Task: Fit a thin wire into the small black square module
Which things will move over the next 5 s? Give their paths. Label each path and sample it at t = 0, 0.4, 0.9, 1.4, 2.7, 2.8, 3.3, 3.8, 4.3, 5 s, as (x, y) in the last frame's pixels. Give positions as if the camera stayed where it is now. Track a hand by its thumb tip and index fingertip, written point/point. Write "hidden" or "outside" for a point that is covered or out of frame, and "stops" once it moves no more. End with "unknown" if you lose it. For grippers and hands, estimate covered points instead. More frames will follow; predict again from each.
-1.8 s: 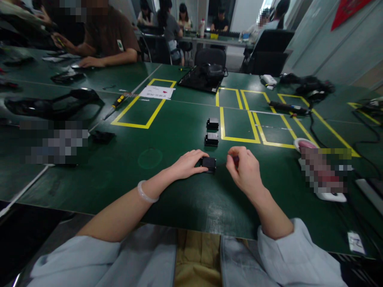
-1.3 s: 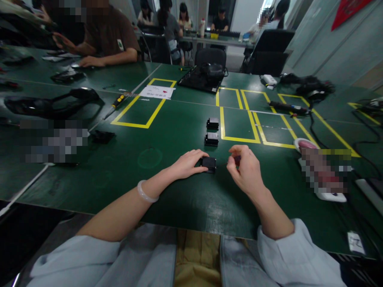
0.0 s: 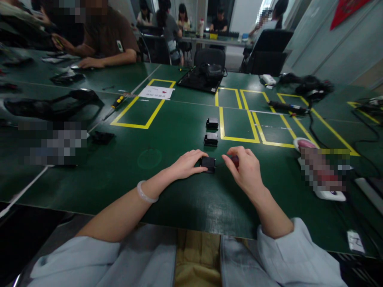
right hand: (225, 158)/(227, 156) (226, 157)/(227, 155) (224, 159)/(227, 158) (225, 157)/(227, 156) (226, 157)/(228, 154) (227, 157)/(228, 154) (229, 156)/(229, 155) (231, 152)/(231, 151) (230, 152)/(231, 150) (227, 149)/(231, 153)

